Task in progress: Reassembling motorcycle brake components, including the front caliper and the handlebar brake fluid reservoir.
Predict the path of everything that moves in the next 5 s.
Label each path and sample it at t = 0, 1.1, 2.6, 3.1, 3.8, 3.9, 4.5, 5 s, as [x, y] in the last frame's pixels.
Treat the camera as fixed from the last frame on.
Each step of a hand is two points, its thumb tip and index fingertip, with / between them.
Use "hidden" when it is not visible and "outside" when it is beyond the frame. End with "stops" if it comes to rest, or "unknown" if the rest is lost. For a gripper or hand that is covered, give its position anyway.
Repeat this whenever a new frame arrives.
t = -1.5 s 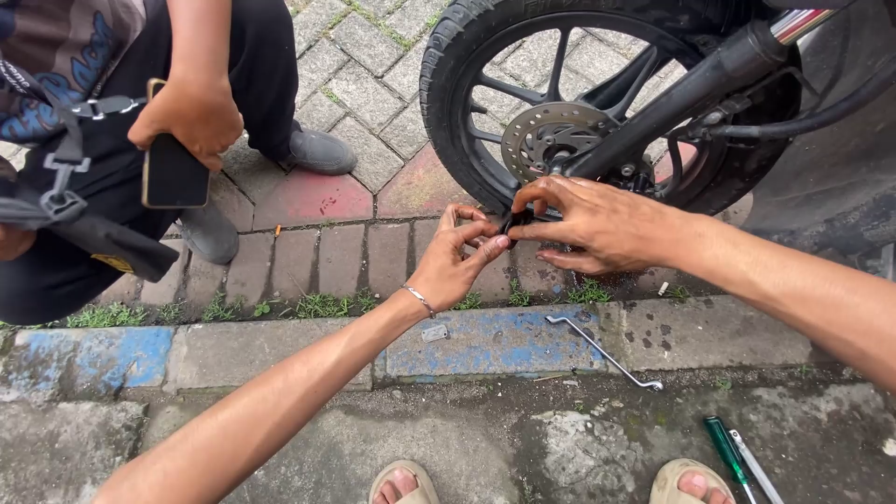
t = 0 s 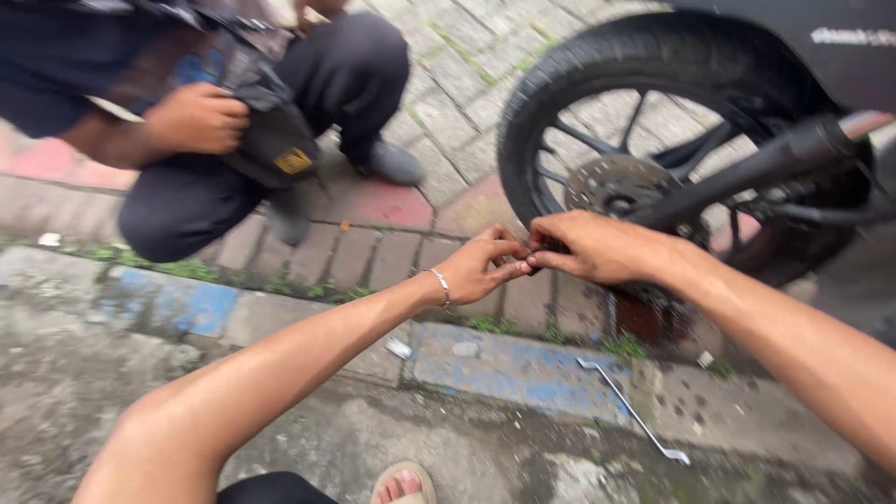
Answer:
black rubber reservoir diaphragm: [533, 259] [587, 263] [601, 220] [611, 214] [597, 244] [595, 248] [586, 267] [582, 248]
left hand: [531, 264]/[527, 264] [543, 236]/[554, 272] [552, 301]/[532, 314] [573, 221]/[588, 212] [564, 211]/[587, 224] [548, 192]/[589, 226] [567, 281]/[556, 262] [578, 264]/[557, 254]
right hand: [533, 264]/[542, 253] [575, 275]/[577, 260] [599, 228]/[594, 211] [616, 209]/[607, 188] [598, 243]/[560, 205] [589, 258]/[557, 219] [582, 261]/[586, 244] [590, 247]/[593, 237]

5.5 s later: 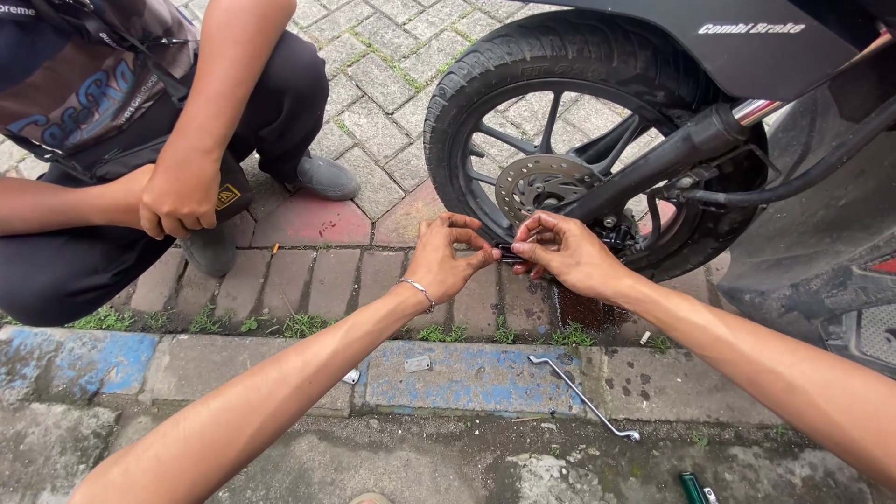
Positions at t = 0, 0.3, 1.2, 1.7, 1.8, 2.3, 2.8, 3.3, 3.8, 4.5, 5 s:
black rubber reservoir diaphragm: [508, 253] [508, 256] [547, 268] [567, 279] [559, 277] [541, 287] [545, 258] [526, 264] [420, 319] [362, 297] [347, 299]
left hand: [497, 257]/[489, 254] [492, 258]/[488, 258] [528, 293]/[521, 276] [548, 286]/[532, 302] [543, 295]/[528, 304] [520, 287]/[496, 291] [476, 303]/[460, 299] [528, 260]/[507, 254] [415, 329]/[411, 312] [372, 289]/[369, 263] [354, 294]/[351, 268]
right hand: [515, 248]/[515, 240] [508, 254]/[507, 245] [555, 280]/[556, 273] [564, 288]/[579, 281] [559, 295]/[572, 285] [536, 294]/[550, 285] [555, 268]/[550, 260] [536, 260]/[534, 265] [564, 333]/[567, 315] [429, 371]/[419, 354] [420, 378]/[425, 358]

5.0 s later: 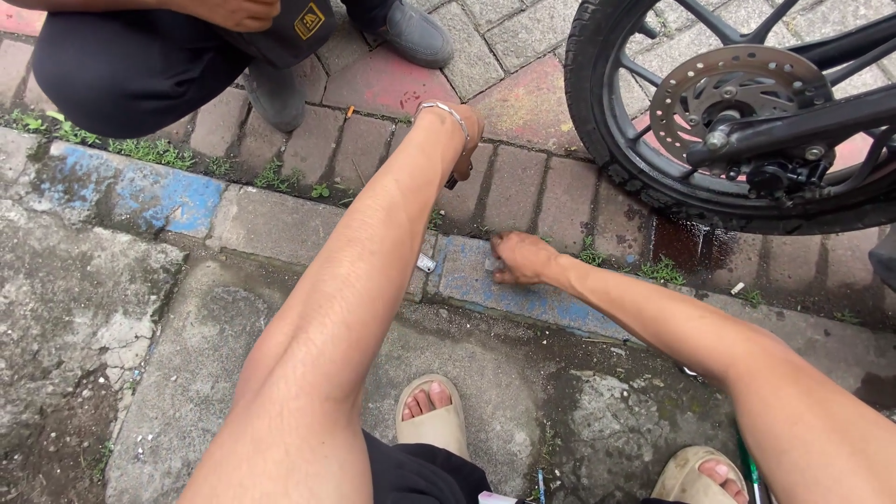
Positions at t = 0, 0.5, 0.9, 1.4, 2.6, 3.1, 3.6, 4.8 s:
black rubber reservoir diaphragm: [452, 182] [470, 179] [473, 185] [480, 194] [488, 190] [502, 189] stops
translucent plastic diaphragm plate: [494, 262] [654, 195] [778, 169] [852, 182] [718, 141] [717, 142] [740, 137] [733, 131]
left hand: [464, 178]/[460, 147] [466, 175]/[463, 147] [479, 180]/[469, 155] [485, 195]/[474, 176] [489, 199]/[477, 182] [505, 192]/[494, 177] stops
right hand: [499, 281]/[505, 261] [674, 200]/[638, 183] [782, 189]/[769, 116] [864, 189]/[837, 198] [700, 148]/[710, 112] [695, 154]/[717, 105] [719, 149]/[742, 98] [719, 137]/[737, 99]

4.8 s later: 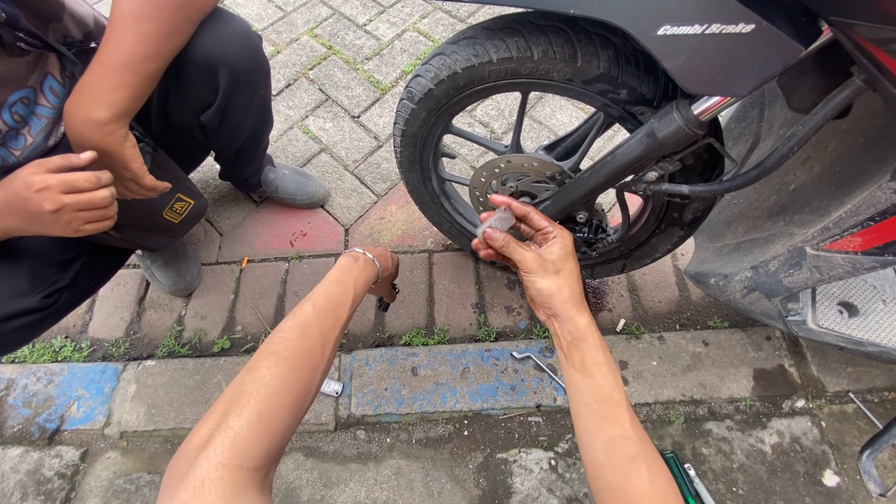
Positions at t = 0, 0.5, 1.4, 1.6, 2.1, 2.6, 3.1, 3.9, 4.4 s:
black rubber reservoir diaphragm: [386, 298] [455, 221] [469, 214] [485, 205] [488, 199] [501, 197] [490, 190] [493, 196] [507, 199]
translucent plastic diaphragm plate: [496, 224] [547, 196] [524, 197] [517, 204] [504, 201] [522, 194] [504, 193] stops
left hand: [390, 300]/[383, 289] [464, 234]/[452, 226] [484, 228]/[475, 213] [489, 220]/[480, 198] [493, 222]/[487, 194] [500, 215]/[486, 179] [495, 214]/[488, 173] [494, 206]/[496, 172] [490, 195]/[483, 179]
right hand: [487, 231]/[494, 200] [545, 201]/[556, 180] [530, 211]/[553, 171] [525, 216]/[541, 191] [515, 223]/[520, 197] [534, 204]/[536, 187] [500, 209]/[510, 192] [504, 212]/[520, 196] [517, 208]/[537, 197]

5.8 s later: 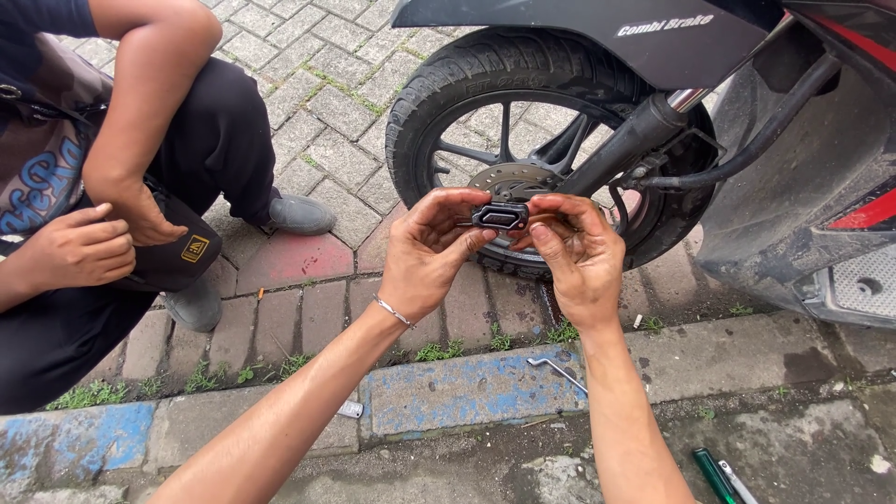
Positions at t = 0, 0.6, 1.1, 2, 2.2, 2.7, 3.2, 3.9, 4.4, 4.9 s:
black rubber reservoir diaphragm: [500, 217] [504, 224] [512, 230] [448, 237] [374, 226] [284, 303] [299, 325] hidden hidden hidden
translucent plastic diaphragm plate: [504, 204] hidden hidden [460, 234] [385, 225] [306, 315] hidden hidden hidden hidden
metal reservoir cap: [350, 409] [350, 409] [350, 409] [350, 409] [350, 409] [350, 409] [351, 411] [436, 311] hidden hidden
left hand: [494, 231]/[484, 196] [506, 236]/[506, 201] [509, 243]/[509, 216] [442, 258]/[426, 250] [371, 250]/[365, 236] [297, 292]/[300, 291] [312, 329]/[313, 326] [323, 318]/[321, 323] [416, 330]/[445, 314] unknown
right hand: [540, 227]/[541, 205] [529, 230]/[533, 213] [515, 246]/[528, 214] [462, 248]/[468, 221] [382, 239]/[391, 211] [310, 345]/[317, 338] [359, 422]/[363, 408] [438, 326]/[415, 295] [464, 263]/[500, 287] unknown

